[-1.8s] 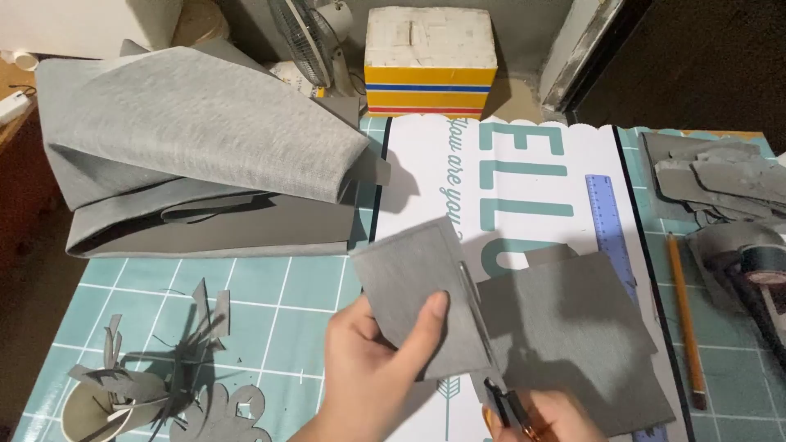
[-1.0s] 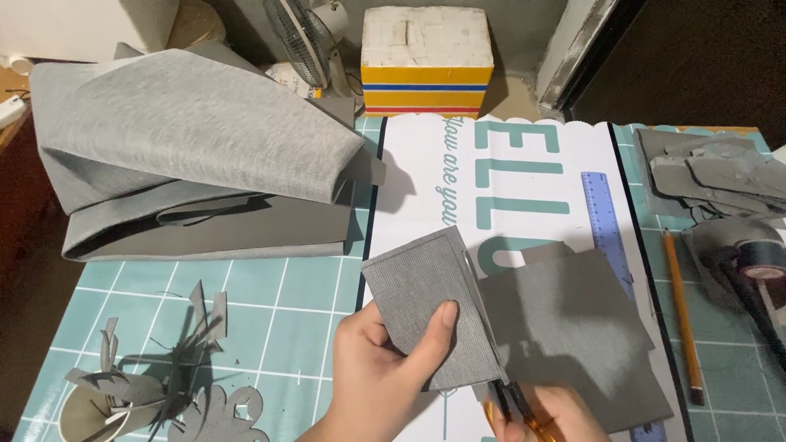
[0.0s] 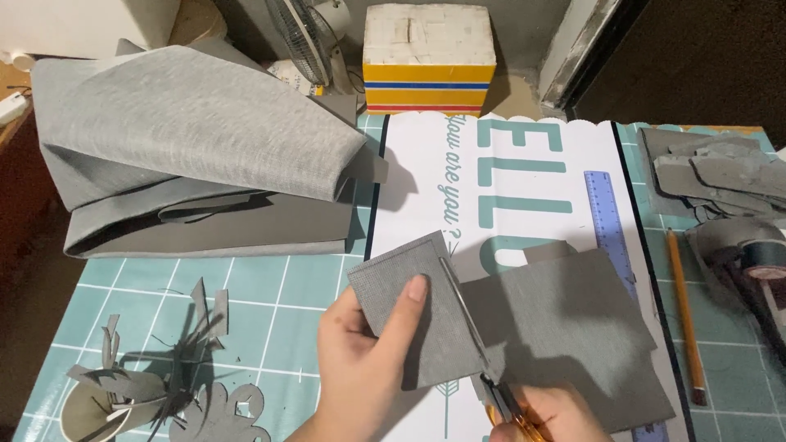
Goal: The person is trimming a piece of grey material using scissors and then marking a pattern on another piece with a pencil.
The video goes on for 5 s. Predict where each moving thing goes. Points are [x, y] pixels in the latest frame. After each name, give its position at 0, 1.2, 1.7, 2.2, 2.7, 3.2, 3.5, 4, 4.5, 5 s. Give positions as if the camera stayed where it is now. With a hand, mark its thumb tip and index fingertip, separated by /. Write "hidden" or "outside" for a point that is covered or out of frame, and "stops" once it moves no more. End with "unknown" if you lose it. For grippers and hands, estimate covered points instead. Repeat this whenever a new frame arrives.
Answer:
orange-handled scissors: [494, 383] [511, 370] [588, 311] [617, 297] [534, 343] [513, 362] [513, 362] [514, 360] [510, 356] [508, 353]
wider grey fabric rectangle: [418, 313] [446, 336] [455, 359] [475, 311] [416, 281] [410, 279] stops
left hand: [417, 287]/[416, 311] [452, 309]/[456, 313] [468, 358]/[475, 342] [445, 312]/[466, 293] [436, 299]/[434, 303] [433, 295]/[434, 320] [432, 297]/[436, 322] [432, 297]/[437, 323] [432, 292]/[430, 335] [427, 291]/[426, 330]
right hand: [488, 429]/[497, 425] [509, 408]/[512, 412] [524, 356]/[516, 337] [542, 323]/[549, 327] [521, 375]/[514, 404] [511, 395]/[511, 417] [510, 403]/[513, 420] [514, 400]/[513, 424] [502, 395]/[511, 417] [504, 410]/[514, 405]

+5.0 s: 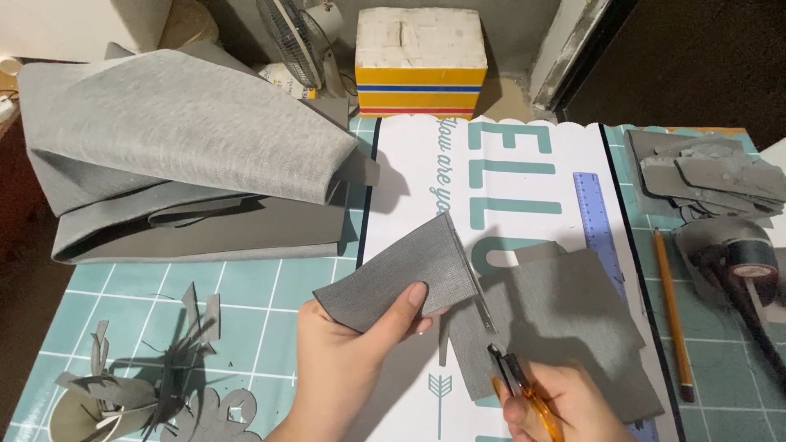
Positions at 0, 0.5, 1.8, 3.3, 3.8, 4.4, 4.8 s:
wider grey fabric rectangle: [399, 276] [423, 293] [408, 284] stops
left hand: [421, 292]/[420, 331] [444, 312]/[442, 325] [432, 299]/[434, 329] [432, 297]/[436, 332] [430, 300]/[438, 330] [433, 301]/[437, 337] [432, 298]/[436, 336]
right hand: [499, 410]/[509, 405] [504, 401]/[507, 413] [502, 390]/[501, 416] [496, 408]/[515, 413] [506, 399]/[513, 411] [493, 402]/[511, 410] [498, 397]/[516, 416]

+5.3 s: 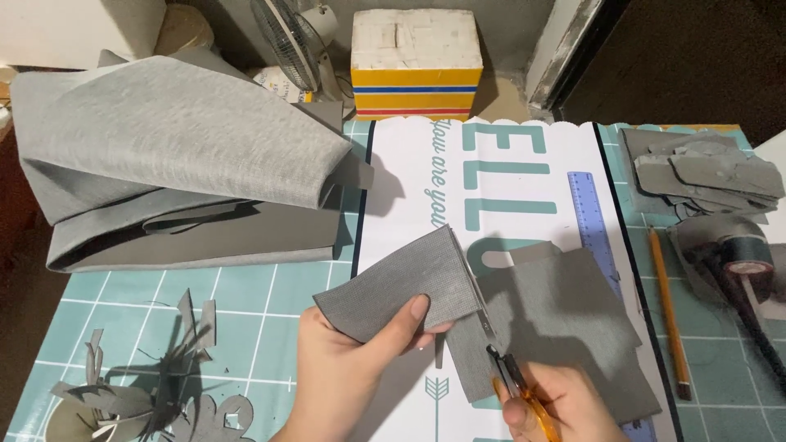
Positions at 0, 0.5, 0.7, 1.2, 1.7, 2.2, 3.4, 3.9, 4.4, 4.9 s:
orange-handled scissors: [501, 356] [509, 353] [510, 353] [510, 350] [521, 333] [584, 300] [591, 291] [607, 281] outside outside
wider grey fabric rectangle: [399, 286] [415, 296] [418, 299] [419, 297] [421, 297] [444, 326] [489, 335] [501, 338] [638, 289] [664, 296]
grey offcut strip: [438, 351] [438, 351] [438, 351] [438, 351] [438, 351] [438, 351] [438, 351] [438, 351] [471, 325] [445, 348]
left hand: [422, 303]/[432, 330] [437, 315]/[428, 333] [441, 319]/[435, 337] [442, 318]/[438, 331] [443, 317]/[439, 336] [462, 344]/[452, 317] [462, 333]/[483, 301] [471, 339]/[435, 353] [440, 316]/[437, 288] [419, 323]/[412, 326]
right hand: [497, 410]/[514, 405] [500, 398]/[513, 414] [503, 390]/[514, 419] [515, 392]/[512, 410] [529, 372]/[529, 402] [519, 354]/[509, 328] [514, 323]/[549, 335] [544, 349]/[577, 354] [683, 296]/[723, 291] [712, 306]/[748, 321]

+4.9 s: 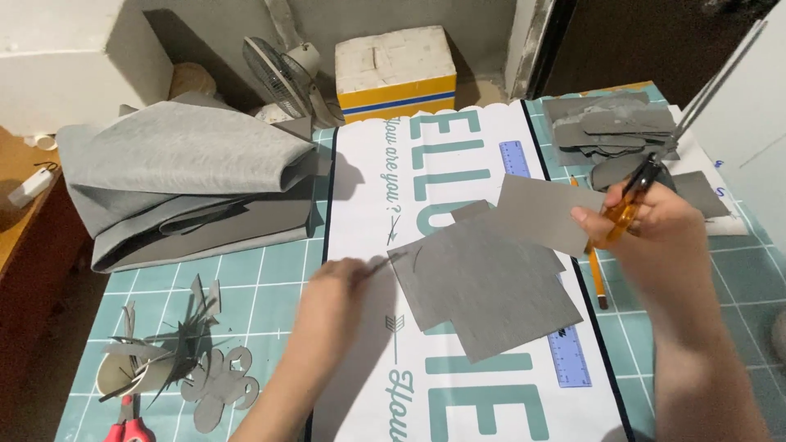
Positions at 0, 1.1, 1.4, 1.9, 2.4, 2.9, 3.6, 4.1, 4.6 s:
orange-handled scissors: [647, 174] [638, 180] [732, 167] [715, 166] [722, 169] [727, 167] [703, 166] [549, 224] [531, 216]
wider grey fabric rectangle: [547, 215] [542, 225] [596, 180] [578, 188] [577, 192] [576, 187] [569, 197] [499, 289] [472, 313]
narrower grey fabric rectangle: [470, 210] [470, 210] [470, 210] [470, 210] [470, 210] [470, 210] [470, 210] [431, 253] [481, 269]
large notched grey fabric sheet: [483, 280] [483, 280] [483, 280] [492, 278] [500, 273] [424, 170] [186, 135] [224, 138] [224, 138]
grey offcut strip: [372, 268] [280, 317] [254, 331] stops
left hand: [374, 271]/[374, 279] [328, 333]/[269, 305] [440, 231]/[482, 207] [470, 210]/[467, 211] [431, 249]/[414, 228] [364, 187]/[354, 174] [253, 139]/[246, 170] [426, 268]/[418, 230] [449, 272]/[450, 292]
right hand: [578, 214]/[606, 221] [571, 221]/[601, 225] [638, 188]/[668, 192] [620, 191]/[647, 196] [625, 194]/[649, 204] [625, 192]/[649, 207] [611, 195]/[637, 200] [519, 278]/[541, 277] [510, 252]/[525, 256]

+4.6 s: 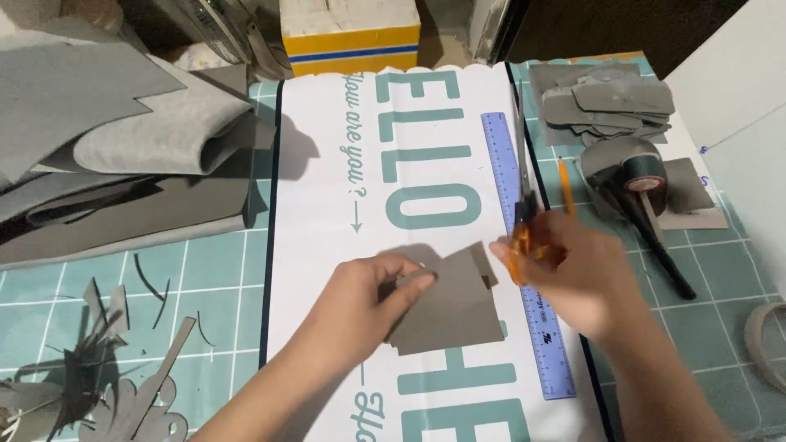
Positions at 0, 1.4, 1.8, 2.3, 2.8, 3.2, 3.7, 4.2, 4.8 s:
orange-handled scissors: [526, 209] [451, 134] stops
wider grey fabric rectangle: [448, 316] [459, 270] [447, 259] [450, 259] [447, 230] [430, 196] [432, 198] stops
narrower grey fabric rectangle: [461, 266] [422, 275] [442, 288] [447, 285] [442, 243] [425, 190] [425, 193] [429, 196] [423, 202]
left hand: [428, 277]/[427, 299] [424, 289]/[429, 247] [374, 243]/[383, 239] [431, 301]/[426, 268] [407, 246]/[403, 254] [381, 220]/[380, 236] [384, 225]/[380, 235] [387, 230]/[377, 239] [398, 238]/[383, 230]
right hand: [497, 250]/[512, 251] [473, 266]/[460, 251] [468, 304]/[482, 299] [470, 313]/[484, 300] [471, 248]/[486, 227] [474, 226]/[475, 190] [477, 226]/[501, 226] [482, 230]/[503, 231] [486, 228]/[496, 220]

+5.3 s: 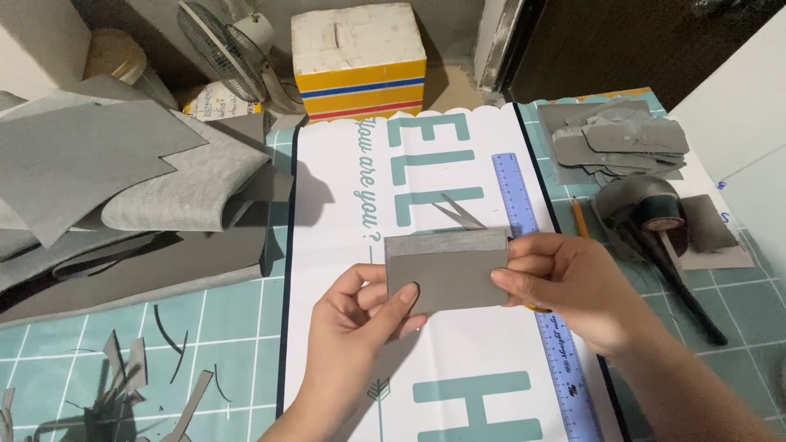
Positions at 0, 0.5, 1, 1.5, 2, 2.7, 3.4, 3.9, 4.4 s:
wider grey fabric rectangle: [446, 246] [450, 243] [448, 241] [448, 241] [448, 243] [422, 266] [419, 329] [418, 328] [414, 357]
narrower grey fabric rectangle: [447, 281] [452, 278] [449, 277] [450, 277] [450, 279] [447, 294] [444, 346] [447, 344] [450, 361]
left hand: [410, 291]/[401, 282] [397, 283]/[402, 281] [395, 282]/[401, 280] [396, 283]/[398, 281] [395, 284]/[397, 283] [418, 294]/[414, 300] [431, 308]/[433, 318] [435, 311]/[433, 321] [430, 304]/[444, 310]
right hand: [496, 276]/[513, 283] [501, 275]/[512, 274] [501, 270]/[518, 287] [503, 269]/[512, 284] [502, 269]/[531, 293] [496, 287]/[489, 262] [478, 309]/[483, 303] [480, 302]/[480, 310] [471, 309]/[470, 312]

